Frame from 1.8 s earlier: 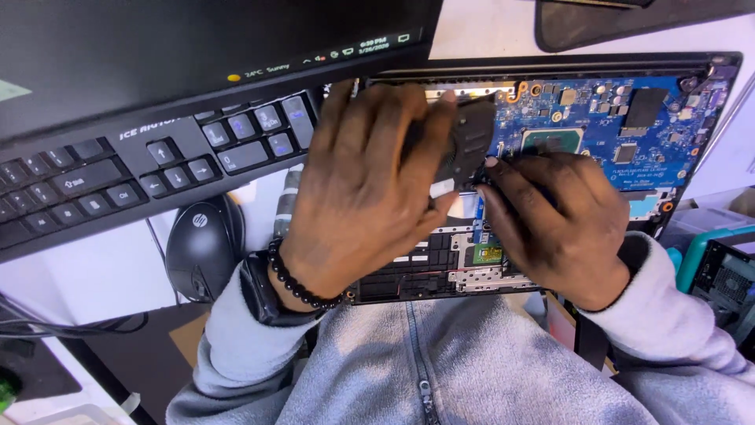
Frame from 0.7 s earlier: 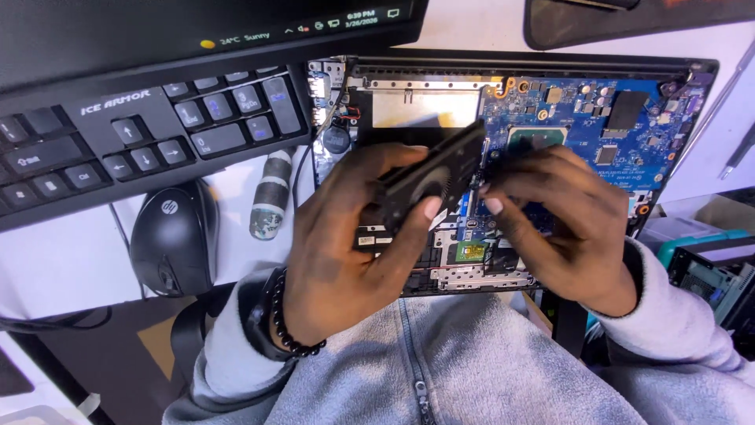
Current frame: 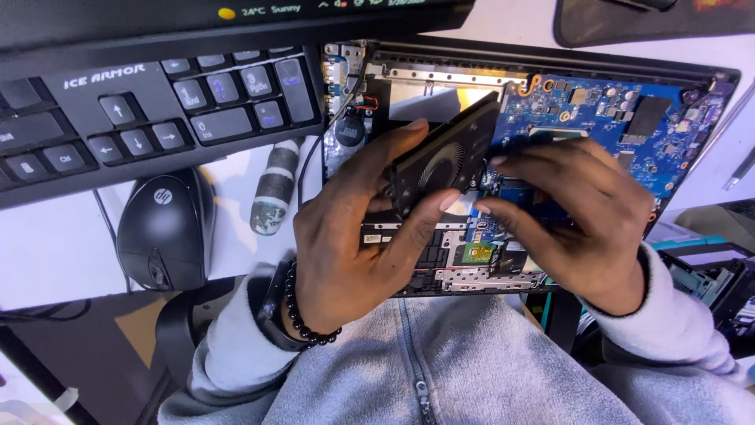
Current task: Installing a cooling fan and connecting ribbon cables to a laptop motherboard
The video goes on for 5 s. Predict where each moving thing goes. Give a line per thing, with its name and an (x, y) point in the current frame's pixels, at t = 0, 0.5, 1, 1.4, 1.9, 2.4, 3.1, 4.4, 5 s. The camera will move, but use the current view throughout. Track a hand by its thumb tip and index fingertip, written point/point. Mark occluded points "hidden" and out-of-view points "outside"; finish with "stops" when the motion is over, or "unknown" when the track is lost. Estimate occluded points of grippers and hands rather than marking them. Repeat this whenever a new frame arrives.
black laptop cooling fan: (442, 163) (449, 175) (461, 147) (433, 163) (440, 180) (441, 181) (434, 175) stops
left hand: (448, 203)/(412, 131) (458, 221)/(414, 156) (464, 174)/(440, 98) (440, 199)/(382, 146) (440, 224)/(388, 166) (442, 225)/(393, 166) (436, 218)/(400, 185) (419, 206)/(378, 180) (422, 211)/(382, 175)
right hand: (480, 203)/(501, 170) (504, 166)/(516, 170) (501, 182)/(502, 176) (485, 184)/(488, 179) (496, 186)/(506, 177) (499, 181)/(508, 181) (486, 180)/(496, 168) (494, 192)/(504, 168) (494, 185)/(518, 180)

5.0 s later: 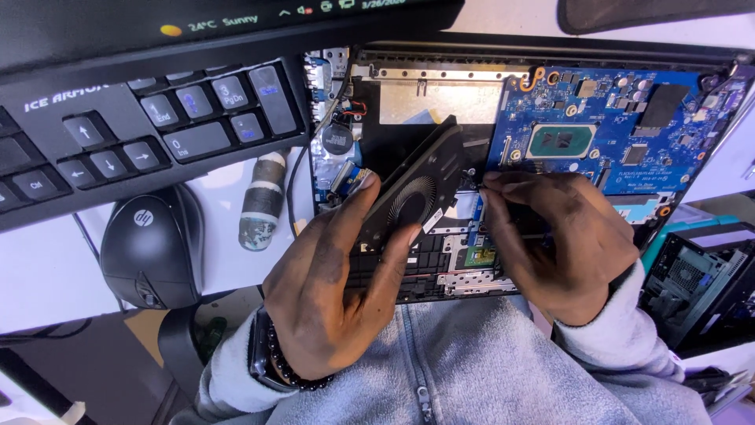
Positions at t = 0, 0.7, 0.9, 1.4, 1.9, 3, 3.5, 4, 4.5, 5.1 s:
black laptop cooling fan: (415, 189) (416, 190) (416, 191) (416, 195) (415, 202) (416, 192) (419, 199) (418, 194) (413, 153) (421, 132)
left hand: (412, 227)/(365, 195) (412, 231)/(370, 195) (410, 233)/(367, 198) (411, 238)/(371, 201) (409, 242)/(366, 206) (413, 237)/(372, 201) (405, 239)/(374, 207) (400, 237)/(392, 218) (413, 203)/(365, 140) (489, 198)/(492, 186)
right hand: (489, 193)/(515, 188) (492, 193)/(504, 187) (490, 191)/(499, 188) (497, 186)/(497, 177) (494, 188)/(505, 172) (487, 182)/(491, 171) (491, 189)/(506, 182) (513, 195)/(483, 184) (501, 183)/(492, 174) (513, 200)/(524, 179)

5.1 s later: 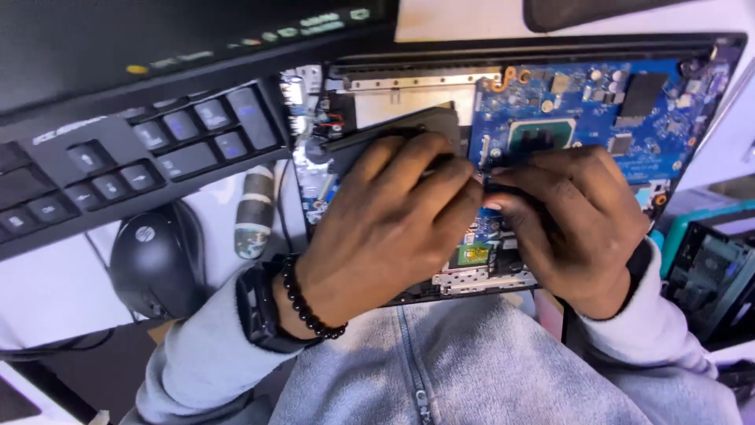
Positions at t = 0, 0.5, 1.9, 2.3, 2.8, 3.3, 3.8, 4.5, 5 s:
black laptop cooling fan: (395, 135) (388, 136) (383, 136) (381, 130) (384, 131) (386, 131) (377, 131) (389, 124) (391, 120)
left hand: (465, 194)/(468, 181) (470, 181)/(470, 178) (473, 184)/(477, 176) (474, 172)/(476, 170) (474, 172)/(471, 175) (480, 180)/(476, 183) (473, 178)/(476, 167) stops
right hand: (492, 194)/(503, 173) (517, 195)/(527, 183) (512, 194)/(524, 179) stops

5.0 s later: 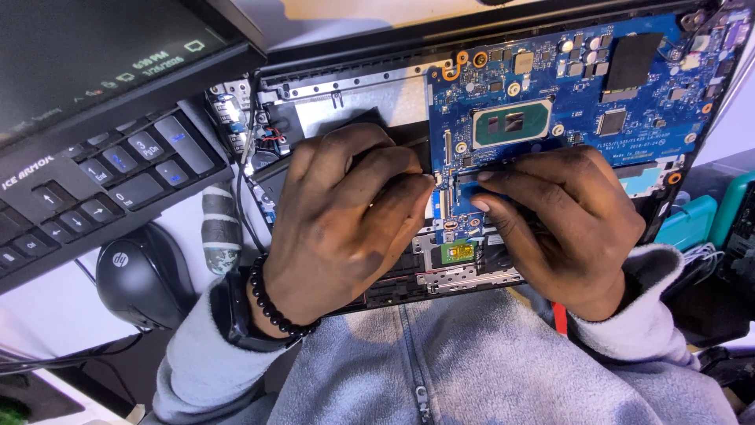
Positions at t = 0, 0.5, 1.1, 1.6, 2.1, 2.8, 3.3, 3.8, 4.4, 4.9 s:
black laptop cooling fan: (328, 130) (328, 130) (332, 128) (332, 127) (331, 129) (334, 128) (339, 122) (332, 134) (333, 153) (332, 136)
left hand: (428, 180)/(424, 171) (431, 176)/(420, 174) (422, 179)/(421, 169) (423, 176)/(424, 171) (425, 182)/(418, 174) (426, 184)/(430, 176) (432, 173)/(434, 179) (434, 192)/(437, 183) (431, 207)/(447, 185) (423, 189)/(446, 179)

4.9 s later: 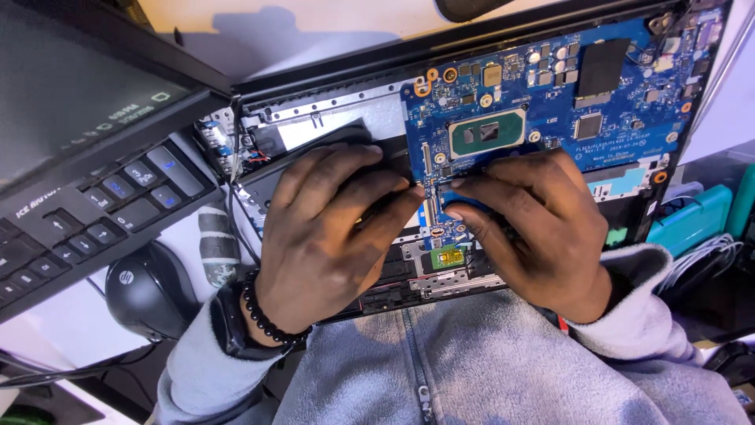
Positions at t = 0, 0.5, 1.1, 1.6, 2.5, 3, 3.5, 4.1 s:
black laptop cooling fan: (309, 153) (309, 165) (308, 168) (309, 169) (311, 153) (318, 146) (327, 159) (330, 171)
left hand: (400, 200)/(421, 189) (408, 212)/(413, 203) (406, 210)/(399, 218) (414, 209)/(400, 218) (403, 199)/(411, 192) (415, 208)/(412, 185) (387, 213)/(396, 205) (396, 228)/(398, 214)
right hand: (453, 212)/(462, 186) (454, 211)/(463, 185) (454, 211)/(463, 185) (453, 214)/(462, 186) (454, 215)/(466, 187) (456, 215)/(461, 187) (422, 225)/(417, 206) (423, 218)/(418, 201)

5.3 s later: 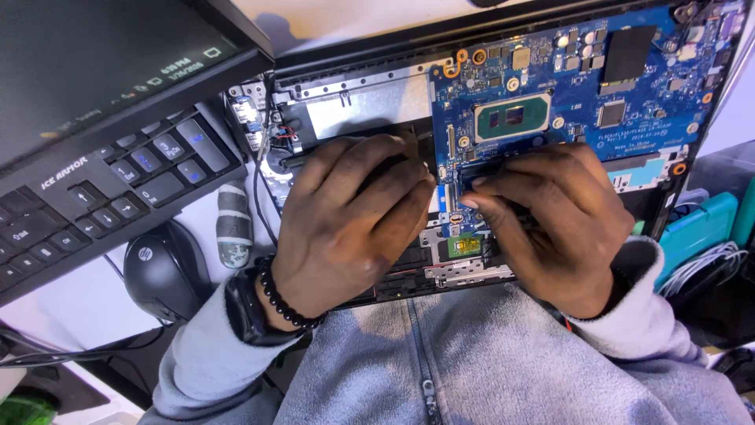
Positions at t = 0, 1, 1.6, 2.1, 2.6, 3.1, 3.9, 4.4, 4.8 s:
black laptop cooling fan: (360, 139) (393, 152) (393, 154) (392, 156) (391, 153) (392, 150) (390, 158) stops
left hand: (432, 184)/(431, 182) (444, 176)/(429, 176) (443, 171)/(421, 170) (443, 174)/(429, 175) (439, 176)/(436, 176) (449, 182)/(434, 171) (447, 176)/(434, 172) stops

